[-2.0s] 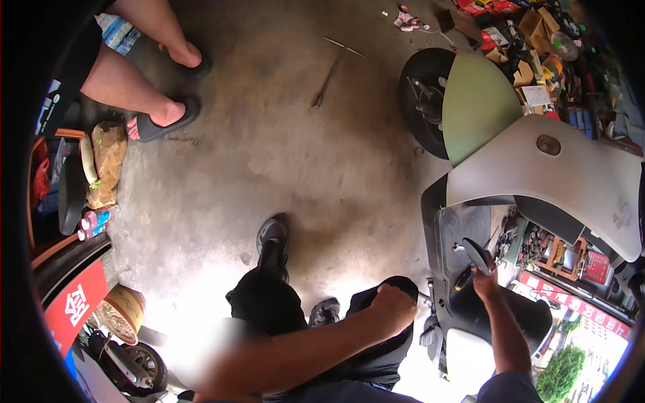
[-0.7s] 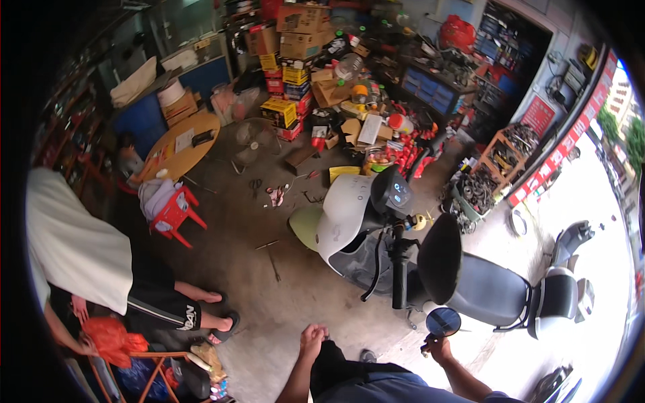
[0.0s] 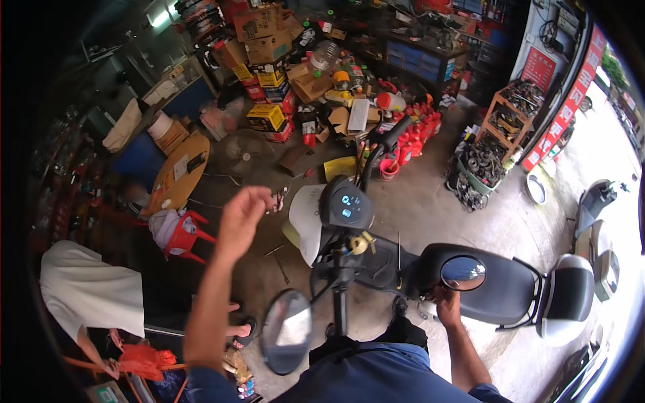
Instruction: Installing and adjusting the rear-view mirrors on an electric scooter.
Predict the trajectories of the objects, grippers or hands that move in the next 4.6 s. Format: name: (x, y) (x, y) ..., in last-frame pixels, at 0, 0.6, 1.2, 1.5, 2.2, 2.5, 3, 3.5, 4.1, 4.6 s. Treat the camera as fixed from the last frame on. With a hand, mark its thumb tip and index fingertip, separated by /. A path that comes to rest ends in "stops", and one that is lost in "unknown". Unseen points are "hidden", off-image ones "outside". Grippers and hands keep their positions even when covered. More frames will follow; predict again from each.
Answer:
round rear-view mirror with black stem: (461, 274) (477, 260) (490, 246) (484, 240) (493, 215) (498, 167) (453, 96) (437, 90) (423, 78) (427, 82)
left hand: (264, 202)/(269, 194) (375, 135)/(374, 132) (372, 139)/(374, 135) (373, 134)/(374, 133) (373, 139)/(373, 134) (362, 129)/(362, 129) (359, 124)/(359, 132) (368, 128)/(367, 128) (381, 137)/(382, 131) (383, 139)/(378, 136)
right hand: (439, 288)/(436, 285) (457, 271)/(455, 269) (467, 255)/(466, 252) (460, 251)/(458, 248) (464, 221)/(461, 218) (465, 169)/(463, 167) (419, 109)/(416, 107) (405, 106)/(401, 106) (397, 100)/(393, 100) (398, 102)/(395, 102)

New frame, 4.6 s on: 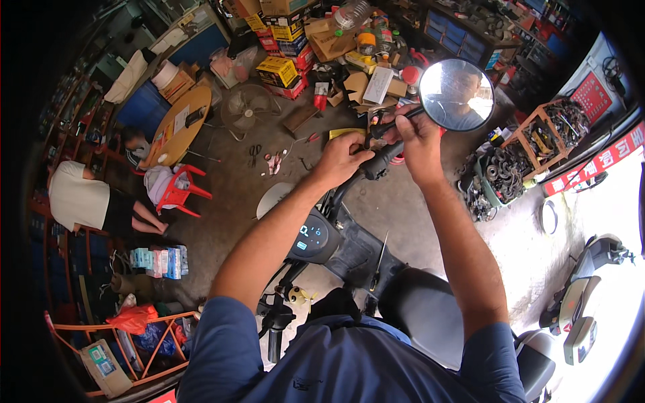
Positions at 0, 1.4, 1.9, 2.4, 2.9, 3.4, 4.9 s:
round rear-view mirror with black stem: (451, 97) (453, 111) (388, 138) (330, 74) (413, 61) (470, 100) (455, 82)
left hand: (372, 156)/(367, 150) (366, 256)/(365, 249) (286, 341)/(268, 334) (265, 320)/(258, 320) stops
right hand: (400, 117)/(395, 116) (396, 130)/(390, 123) (389, 139)/(378, 131) (363, 125)/(368, 115) (394, 104)/(395, 109) (410, 118)/(409, 119) (405, 110)/(401, 111)

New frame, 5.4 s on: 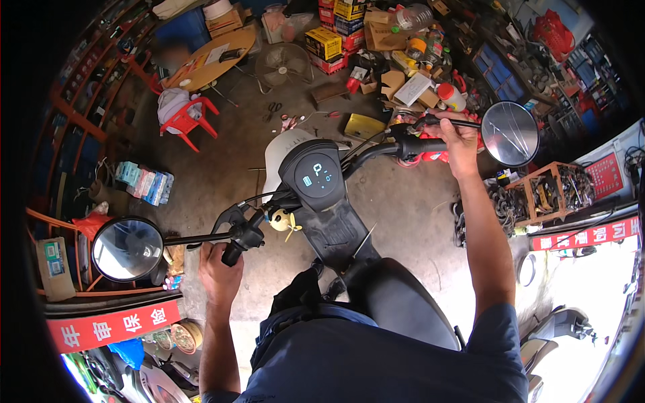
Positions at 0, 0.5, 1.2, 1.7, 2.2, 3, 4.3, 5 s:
round rear-view mirror with black stem: (505, 133) (445, 129) (447, 50) (502, 116) (507, 130) (465, 132) (496, 89) (459, 111)
left hand: (236, 254)/(227, 250) (235, 255)/(227, 250) (235, 255)/(228, 249) (236, 256)/(228, 248) (239, 257)/(219, 224) stops
right hand: (445, 119)/(438, 114) (423, 131)/(422, 120) (424, 92)/(422, 97) (446, 115)/(439, 112) (450, 117)/(440, 112) (425, 127)/(428, 120) (436, 103)/(429, 99) (419, 116)/(419, 113)

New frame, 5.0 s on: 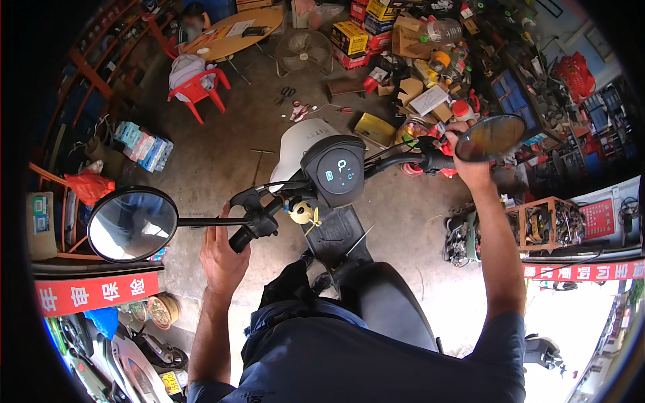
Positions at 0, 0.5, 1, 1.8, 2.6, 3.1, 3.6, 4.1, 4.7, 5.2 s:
round rear-view mirror with black stem: (488, 138) (426, 66) (427, 53) (506, 113) (525, 144) (499, 159) (460, 126) (431, 56) (476, 99) (517, 125)
right hand: (451, 134)/(451, 131) (437, 120)/(448, 117) (434, 109)/(439, 117) (469, 122)/(461, 126) (461, 130)/(457, 126) (454, 136)/(453, 132) (445, 134)/(451, 127) (434, 114)/(448, 120) (466, 111)/(455, 118) (471, 127)/(468, 126)

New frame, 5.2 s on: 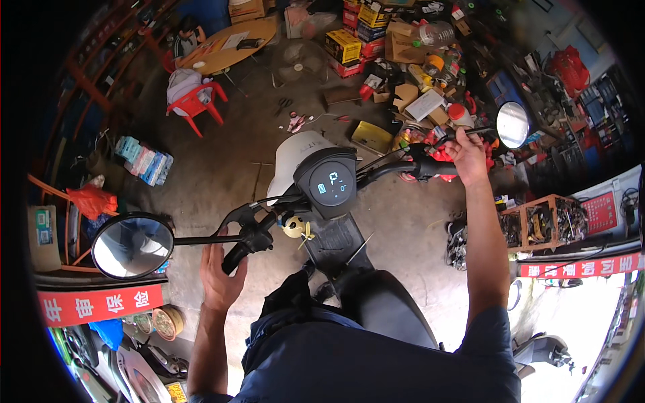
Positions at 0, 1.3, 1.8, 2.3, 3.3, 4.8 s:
round rear-view mirror with black stem: (509, 125) (510, 156) (516, 142) (469, 185) (443, 75) (513, 146)
left hand: (240, 258)/(225, 230) (429, 145)/(426, 139) (430, 144)/(427, 137) (428, 144)/(427, 139) (428, 148)/(425, 144) (426, 145)/(421, 141)
right hand: (462, 130)/(459, 129) (461, 144)/(456, 136) (466, 138)/(459, 134) (444, 167)/(445, 153) (428, 105)/(438, 116) (460, 138)/(458, 133)

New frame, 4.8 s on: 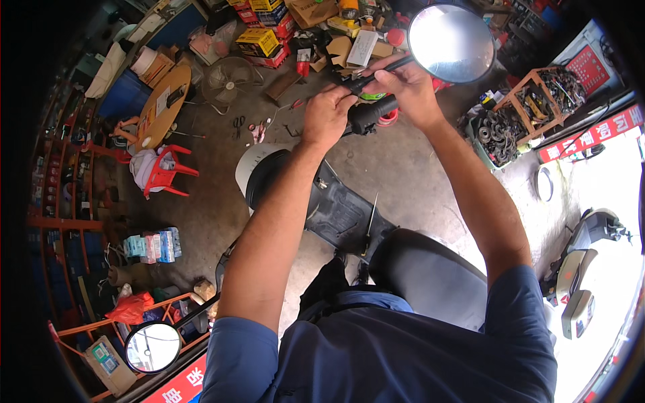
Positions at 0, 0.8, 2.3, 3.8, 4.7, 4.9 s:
round rear-view mirror with black stem: (446, 45) (445, 81) (451, 82) (455, 41) (444, 94) (448, 84)
right hand: (379, 71)/(375, 67) (373, 90)/(366, 86) (376, 87)/(372, 86) (390, 68)/(388, 65) (367, 94)/(359, 91) (372, 88)/(366, 85)

